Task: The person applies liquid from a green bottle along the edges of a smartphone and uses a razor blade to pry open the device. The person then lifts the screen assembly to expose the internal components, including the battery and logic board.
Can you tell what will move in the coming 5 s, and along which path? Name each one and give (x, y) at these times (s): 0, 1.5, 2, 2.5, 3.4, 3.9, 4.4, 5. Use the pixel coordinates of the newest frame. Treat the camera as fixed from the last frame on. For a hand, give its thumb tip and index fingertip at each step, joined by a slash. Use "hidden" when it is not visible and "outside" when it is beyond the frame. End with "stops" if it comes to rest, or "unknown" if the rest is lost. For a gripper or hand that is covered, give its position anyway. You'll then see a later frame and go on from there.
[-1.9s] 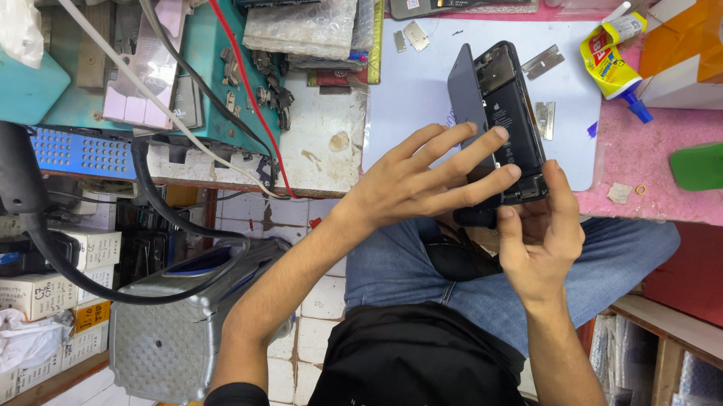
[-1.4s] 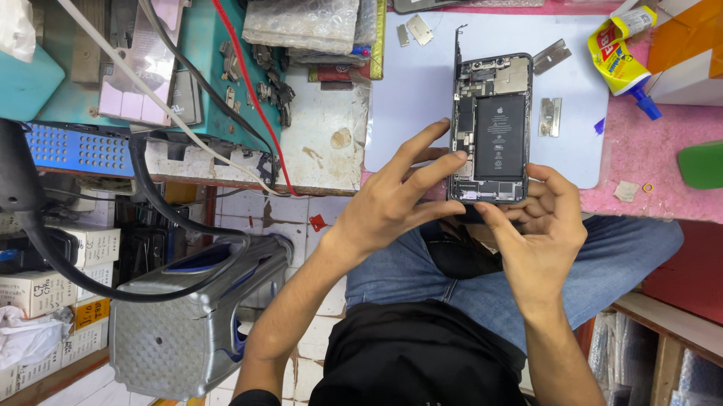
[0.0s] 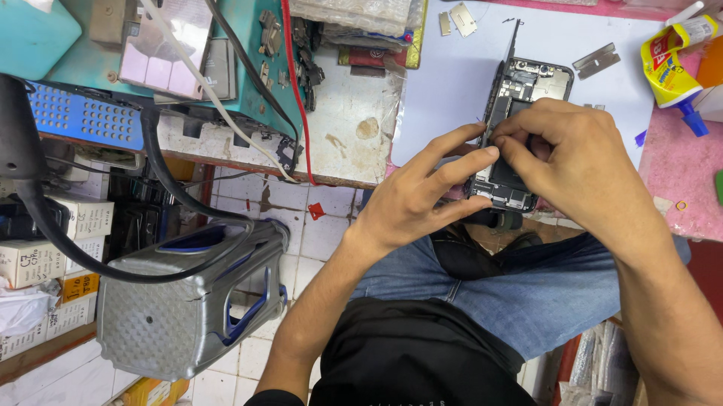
right hand: (509, 143)/(504, 132) (515, 153)/(505, 84) (563, 117)/(518, 91) (528, 149)/(516, 138) (507, 153)/(503, 140) (510, 150)/(503, 138) (507, 142)/(503, 138) (564, 152)/(545, 133)

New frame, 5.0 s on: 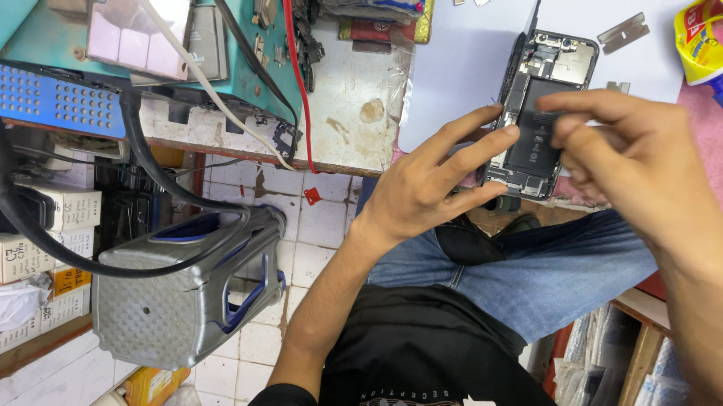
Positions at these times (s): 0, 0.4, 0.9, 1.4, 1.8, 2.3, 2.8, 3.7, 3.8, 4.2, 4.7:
razor blade: (617, 89) (617, 89) (613, 98) (536, 108) (526, 113) (530, 110) (529, 110) (533, 127) (534, 128) (536, 136) hidden
right hand: (580, 131)/(559, 111) (666, 88)/(665, 68) (602, 104)/(632, 99) (547, 117)/(541, 91) (542, 116)/(529, 98) (542, 105)/(535, 92) (543, 101)/(537, 89) (535, 117)/(544, 122) (540, 120)/(548, 123) (544, 115)/(545, 118) (534, 130)/(542, 132)

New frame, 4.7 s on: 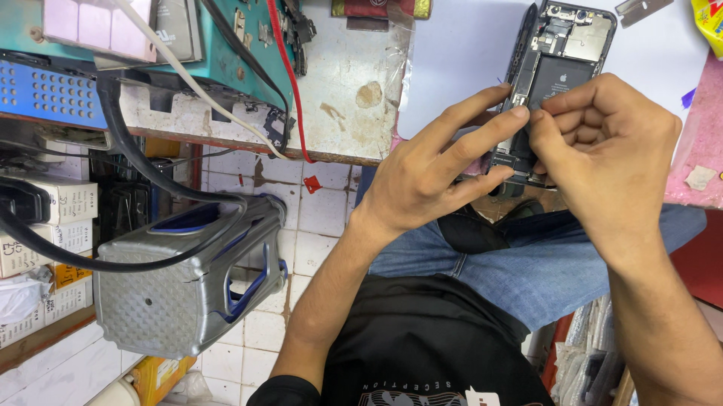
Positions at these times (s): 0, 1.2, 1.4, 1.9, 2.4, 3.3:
smartphone body with battery: (556, 90) (551, 95) (551, 91) (567, 78) stops
smartphone screen assembly: (521, 65) (500, 65) (493, 58) (463, 58) (484, 43) (458, 67)
razor blade: hidden (667, 66) (649, 65) (652, 42) (675, 65) (658, 64)
left hand: (505, 176)/(516, 121) (498, 165)/(481, 86) (492, 156)/(460, 78) (466, 139)/(421, 72) (457, 96)/(453, 31) (406, 89)/(431, 41)
right hand: (538, 111)/(547, 112) (676, 71)/(690, 62) (669, 61)/(682, 62) (669, 44)/(671, 44) (657, 43)/(670, 39) (632, 42)/(645, 50)

